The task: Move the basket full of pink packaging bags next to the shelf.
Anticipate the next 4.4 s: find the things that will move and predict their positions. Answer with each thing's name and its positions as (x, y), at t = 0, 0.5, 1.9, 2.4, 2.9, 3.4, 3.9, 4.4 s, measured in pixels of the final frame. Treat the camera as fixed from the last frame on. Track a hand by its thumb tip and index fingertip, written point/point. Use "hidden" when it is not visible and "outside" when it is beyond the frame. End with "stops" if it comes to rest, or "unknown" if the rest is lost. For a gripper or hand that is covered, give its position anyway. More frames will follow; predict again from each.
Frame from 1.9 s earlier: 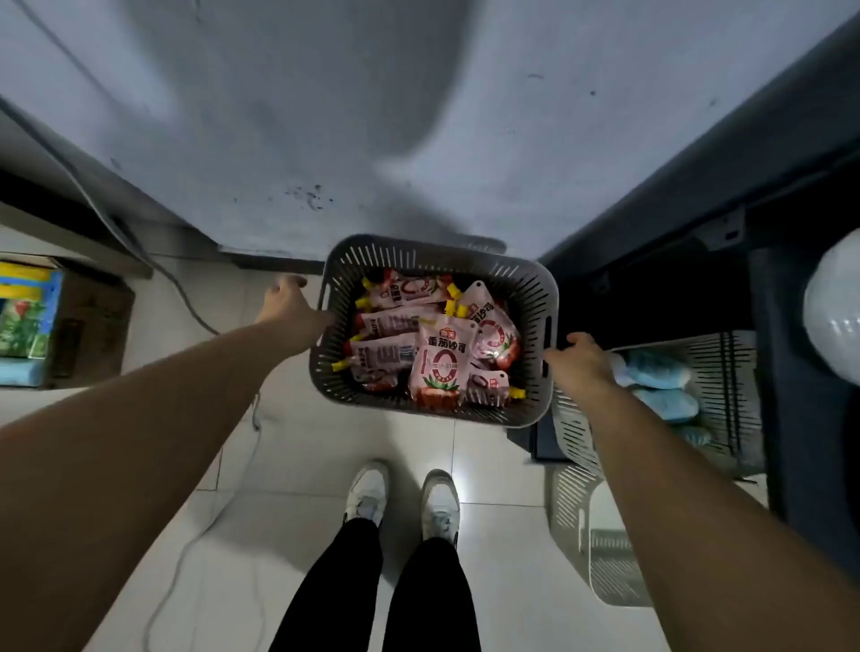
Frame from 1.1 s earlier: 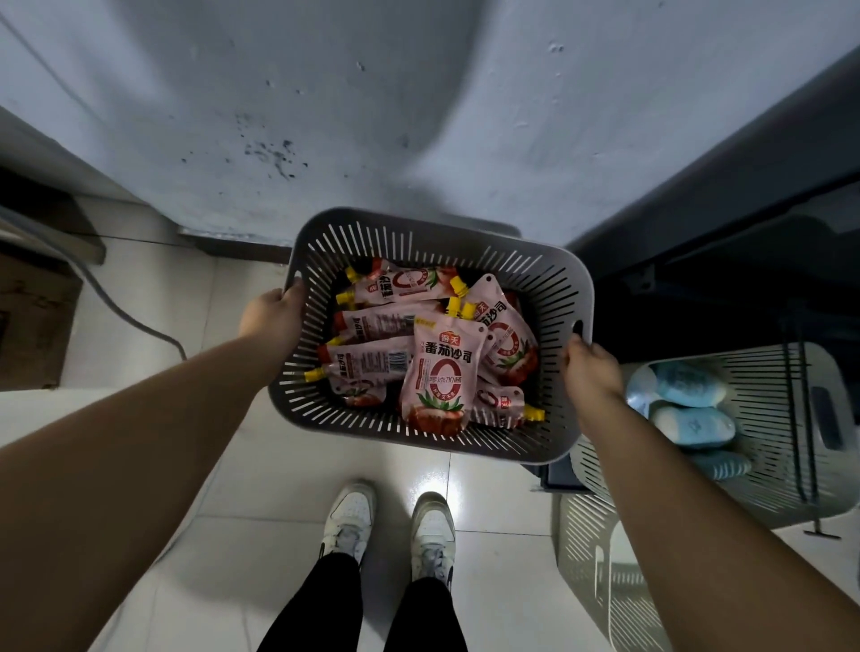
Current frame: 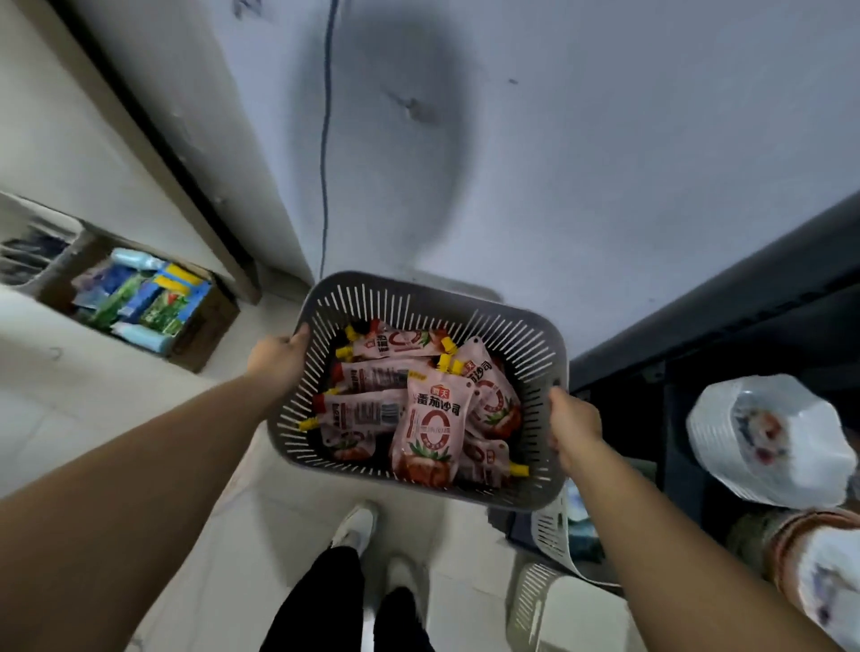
gray slotted plastic basket: (419, 391) (219, 495) hidden hidden hidden hidden hidden hidden
left hand: (306, 322)/(312, 362) outside unknown
right hand: (548, 394)/(543, 410) (375, 354)/(389, 390) unknown

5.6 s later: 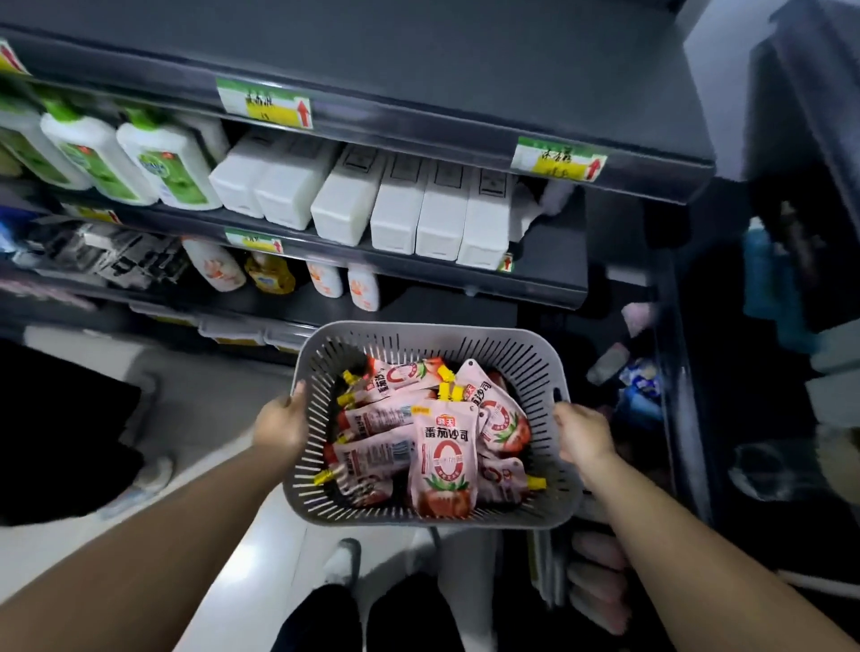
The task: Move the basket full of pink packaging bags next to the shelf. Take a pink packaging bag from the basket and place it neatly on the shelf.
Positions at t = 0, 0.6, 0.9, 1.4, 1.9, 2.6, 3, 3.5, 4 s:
gray slotted plastic basket: (433, 426) (439, 400) (441, 401) (442, 394) stops
pink ketchup pouch with yellow cap: (445, 458) (445, 458) (445, 458) (445, 458) (436, 431) (408, 401) (374, 404) (376, 411) (394, 397)
pink ketchup pouch with yellow cap: hidden hidden hidden hidden hidden (458, 414) (441, 431) (431, 427) (447, 406)
left hand: (302, 379)/(306, 412) (317, 364)/(317, 401) (325, 369)/(308, 394) (463, 436)/(428, 440) (430, 435)/(425, 422) (415, 443)/(406, 416) (382, 438)/(375, 413) (382, 441)/(366, 411) (407, 395)/(401, 384)
right hand: (558, 414)/(562, 424) (543, 389)/(550, 399) (540, 385)/(542, 396) (487, 423)/(483, 412) (440, 415)/(444, 420) (457, 395)/(474, 401) (437, 430)/(472, 415) (425, 428)/(430, 421) (427, 425)/(448, 402)

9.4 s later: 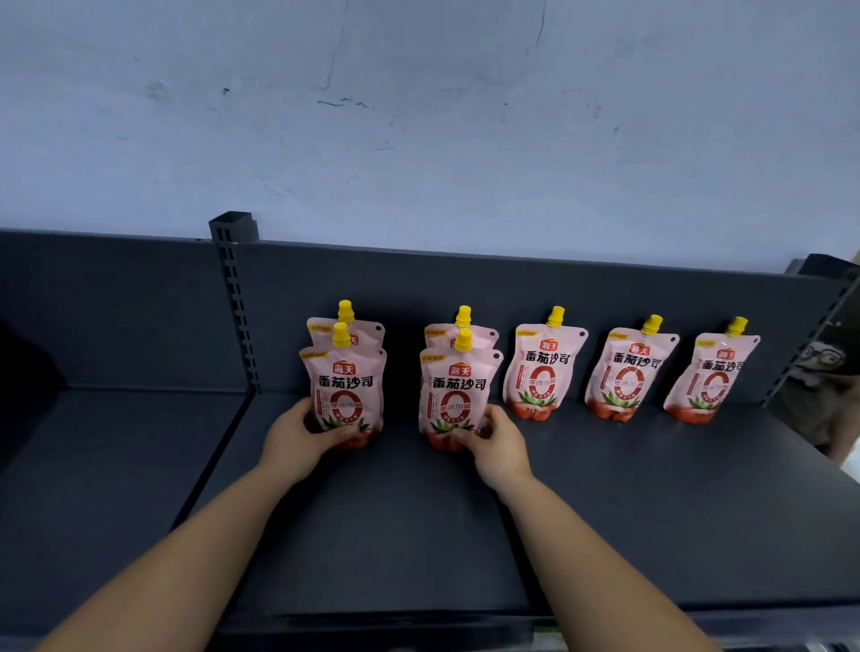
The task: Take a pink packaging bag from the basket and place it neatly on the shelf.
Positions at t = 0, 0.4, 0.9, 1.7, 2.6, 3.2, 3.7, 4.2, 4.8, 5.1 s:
left hand: (356, 430)/(336, 402) (355, 433)/(334, 404) (324, 453)/(289, 419) outside unknown
right hand: (454, 431)/(466, 413) (454, 433)/(468, 415) (482, 455)/(500, 434) outside unknown

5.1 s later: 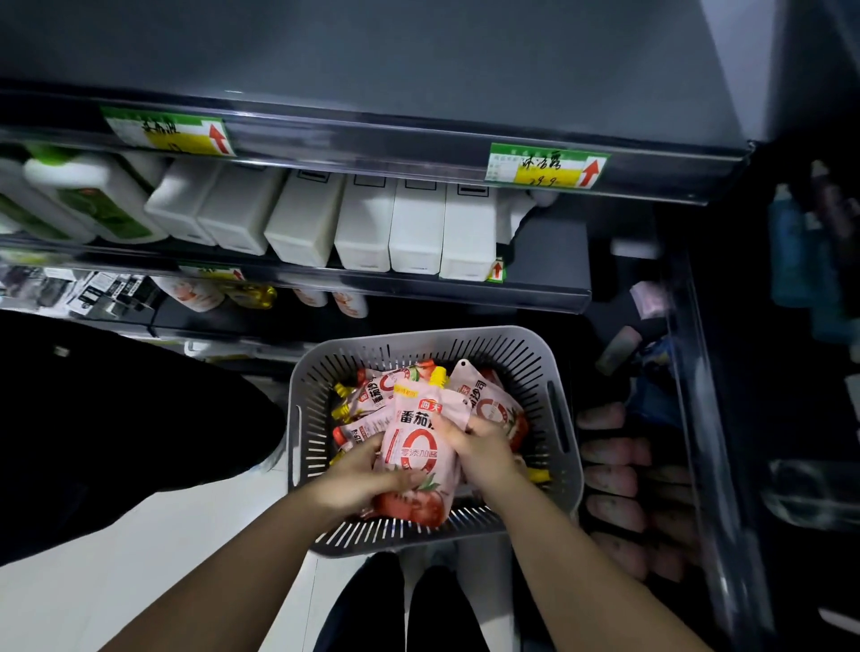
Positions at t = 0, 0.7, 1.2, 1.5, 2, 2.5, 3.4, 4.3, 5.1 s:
pink ketchup pouch with yellow cap: (421, 453) (377, 445) (374, 428) (384, 405) (516, 459) hidden hidden hidden hidden
pink ketchup pouch with yellow cap: (489, 401) (475, 408) (475, 406) (491, 424) (703, 573) hidden hidden hidden hidden
left hand: (428, 487)/(417, 447) (388, 457)/(387, 436) (387, 443)/(384, 421) (397, 422)/(398, 399) (516, 530)/(525, 435) unknown
right hand: (431, 422)/(429, 421) (482, 435)/(500, 387) (472, 437)/(479, 414) (476, 446)/(484, 421) (650, 578)/(667, 518) unknown

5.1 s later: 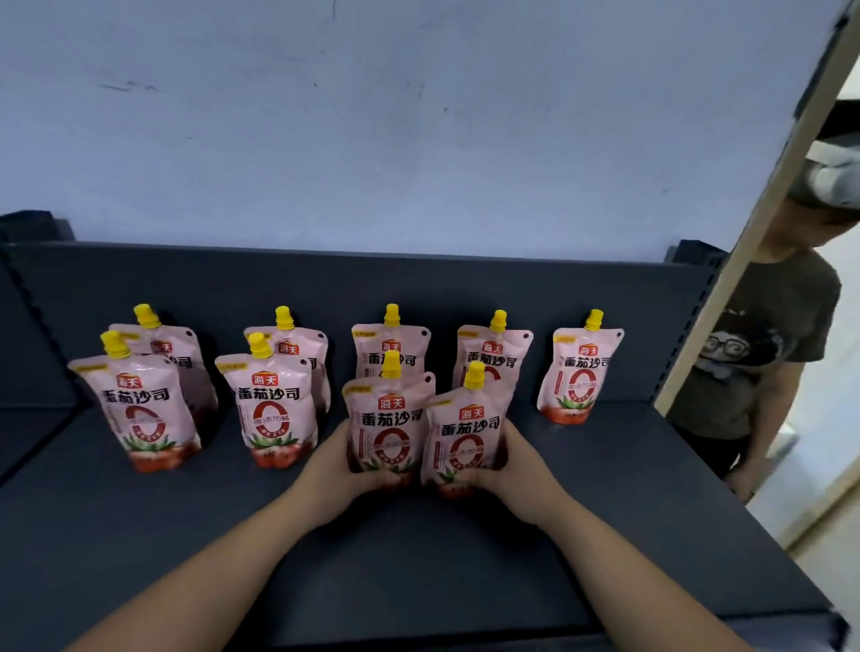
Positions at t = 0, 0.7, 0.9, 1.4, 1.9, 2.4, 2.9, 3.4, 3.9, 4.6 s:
pink ketchup pouch with yellow cap: (390, 430) (386, 407) (388, 408) (388, 405) (390, 404) (391, 402) (391, 402) hidden hidden hidden
pink ketchup pouch with yellow cap: (465, 438) (487, 410) (486, 410) (489, 407) (494, 404) (492, 407) (492, 407) hidden hidden hidden
left hand: (399, 481)/(385, 420) (387, 454)/(369, 416) (391, 456)/(371, 415) (394, 446)/(371, 411) (396, 444)/(370, 412) (382, 456)/(349, 414) (135, 532)/(138, 484) outside unknown
right hand: (458, 478)/(471, 427) (476, 443)/(499, 419) (475, 443)/(499, 418) (479, 440)/(502, 414) (483, 440)/(504, 415) (515, 452)/(534, 437) (270, 497)/(300, 443) outside unknown

